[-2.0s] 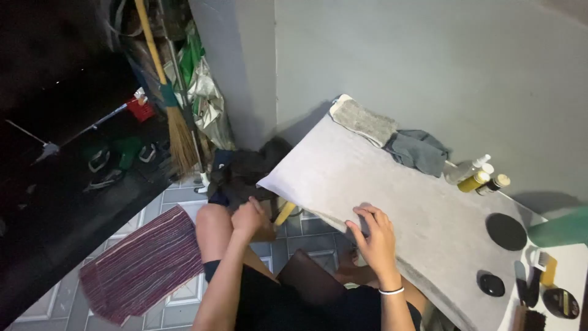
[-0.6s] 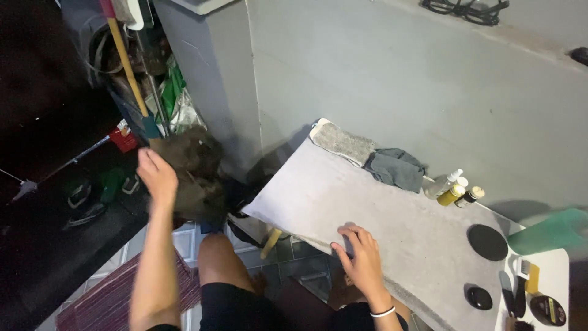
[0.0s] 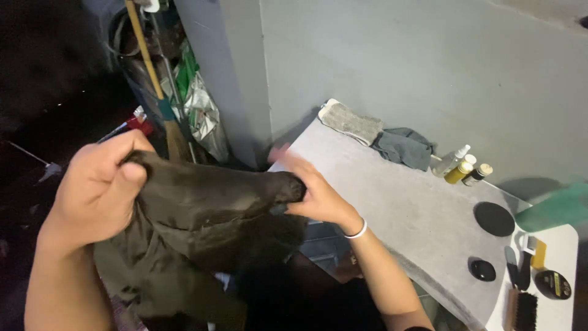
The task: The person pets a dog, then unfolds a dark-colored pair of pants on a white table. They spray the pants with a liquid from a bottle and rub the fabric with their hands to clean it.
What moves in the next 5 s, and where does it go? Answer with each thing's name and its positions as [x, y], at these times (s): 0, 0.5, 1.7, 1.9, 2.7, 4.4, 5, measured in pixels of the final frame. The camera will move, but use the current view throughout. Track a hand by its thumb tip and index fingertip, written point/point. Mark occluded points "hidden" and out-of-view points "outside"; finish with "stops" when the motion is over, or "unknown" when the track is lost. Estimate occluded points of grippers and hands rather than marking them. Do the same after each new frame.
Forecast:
dark olive-brown fabric bag: [198, 234] [284, 237] [393, 213] [386, 213] [379, 209] [374, 213] [342, 161]
left hand: [139, 167]/[142, 183] [198, 232]/[200, 192] [329, 128]/[320, 123] [334, 129]/[333, 123] [300, 131]/[307, 130] [344, 198]/[345, 170] [253, 63]/[256, 63]
right hand: [279, 205]/[273, 157] [442, 212]/[426, 192] [548, 212]/[548, 217] [492, 211]/[514, 195] [505, 249]/[514, 219] [420, 257]/[427, 197] [506, 246]/[497, 208]

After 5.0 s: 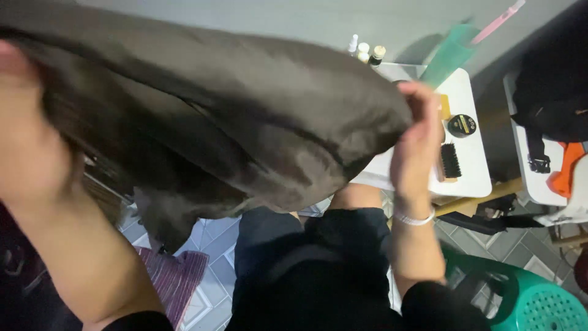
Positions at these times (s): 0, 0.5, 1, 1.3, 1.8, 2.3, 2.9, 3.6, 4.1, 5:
dark olive-brown fabric bag: [225, 120] [281, 139] [308, 152] [311, 151] [318, 165] [316, 168] [311, 164] [252, 213] [227, 187] [187, 175]
left hand: [19, 48]/[40, 44] [173, 82]/[145, 74] [216, 137]/[210, 126] [218, 123]/[223, 139] [246, 153]/[241, 134] [305, 149]/[303, 132] [289, 170]/[261, 120] [184, 190]/[183, 178] [187, 184]/[149, 161] [49, 157]/[13, 137]
right hand: [410, 125]/[393, 89] [407, 144]/[401, 141] [410, 136]/[406, 133] [411, 136]/[404, 136] [410, 151]/[420, 141] [344, 140]/[345, 133] [333, 142]/[343, 137] [294, 218]/[290, 221] [268, 224]/[265, 221] [369, 170]/[371, 175]

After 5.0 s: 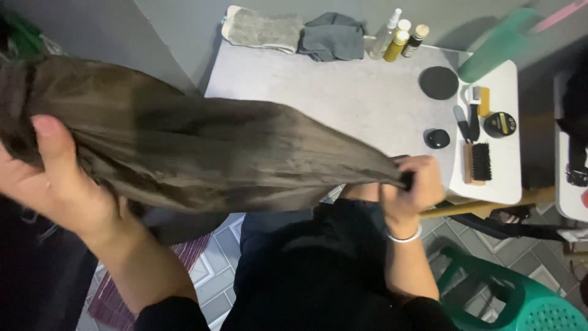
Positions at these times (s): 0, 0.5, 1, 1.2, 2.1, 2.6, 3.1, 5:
dark olive-brown fabric bag: [202, 152] [256, 118] [307, 90] [322, 95] [320, 120] [310, 93] [310, 117] [244, 119]
left hand: [55, 118]/[16, 91] [46, 25]/[18, 2] outside [285, 66]/[266, 71] [338, 83]/[334, 105] [387, 129]/[360, 137] [327, 175]/[330, 175] unknown
right hand: [397, 166]/[397, 171] [508, 118]/[538, 111] [513, 36]/[536, 4] [421, 22]/outside [357, 168]/[366, 160] [372, 149]/[423, 132] [370, 150]/[402, 104] [508, 79]/[506, 79]

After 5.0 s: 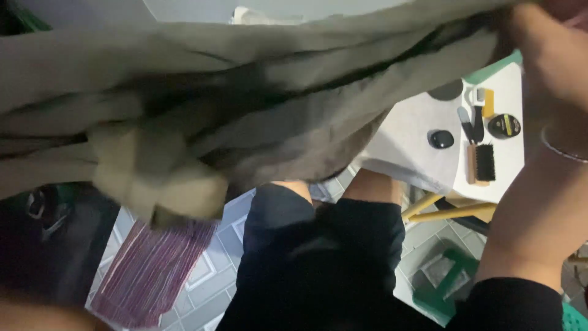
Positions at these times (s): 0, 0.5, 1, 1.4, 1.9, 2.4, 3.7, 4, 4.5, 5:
dark olive-brown fabric bag: [248, 106] [256, 126] [325, 207] [327, 188] [329, 188] [323, 191] [317, 212] [310, 198] [308, 210] [303, 215]
right hand: [516, 65]/[514, 66] [487, 43]/[479, 32] [575, 149]/[573, 136] [368, 168]/[339, 153] [329, 145]/[328, 123] [326, 94]/[343, 7] [326, 173]/[325, 175] [400, 140]/[398, 137] [368, 181]/[375, 167] [355, 201]/[346, 172]

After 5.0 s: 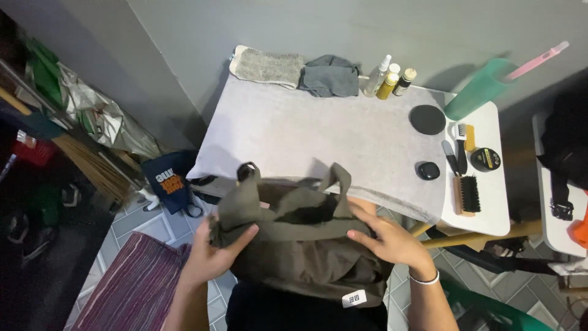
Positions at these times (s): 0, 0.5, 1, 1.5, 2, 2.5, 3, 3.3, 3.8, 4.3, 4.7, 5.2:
dark olive-brown fabric bag: [299, 248] [300, 247] [299, 238] [297, 227] [300, 225] [313, 223] [322, 214] [334, 209] [321, 204] [312, 202] [337, 201] [338, 217]
left hand: [258, 227]/[263, 206] [278, 251]/[281, 223] [288, 249]/[286, 230] [269, 249]/[263, 191] [254, 198]/[233, 157] [252, 208]/[246, 171] [238, 218]/[232, 162] [220, 218]/[202, 150] [222, 207]/[210, 165] [213, 170]/[191, 118] [197, 180]/[178, 117] [205, 251]/[196, 143]
right hand: [349, 235]/[341, 205] [330, 254]/[320, 242] [332, 245]/[309, 220] [347, 219]/[351, 170] [361, 212]/[361, 193] [396, 237]/[400, 220] [408, 240]/[432, 184] [417, 230]/[443, 185] [435, 216]/[490, 172] [462, 232]/[516, 165] [516, 226]/[581, 134] [482, 235]/[511, 163]

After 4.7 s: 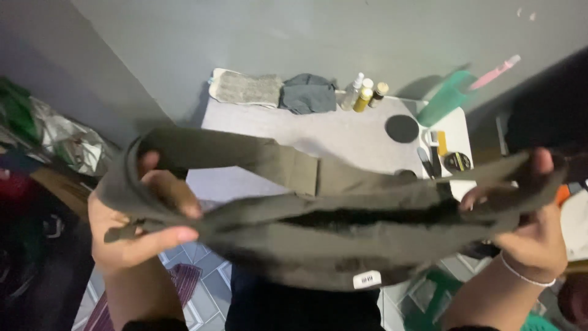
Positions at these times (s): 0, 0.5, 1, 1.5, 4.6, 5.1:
dark olive-brown fabric bag: [326, 234] [328, 246] [314, 239] [290, 239] [353, 164] [257, 122]
left hand: [194, 234]/[171, 180] [208, 300]/[190, 200] [214, 217]/[213, 185] [249, 231]/[242, 195] [406, 85]/[395, 61] unknown
right hand: [485, 235]/[529, 152] [457, 243]/[476, 175] [445, 246]/[438, 228] [344, 252]/[330, 227] [420, 139]/outside [422, 137]/[432, 133]

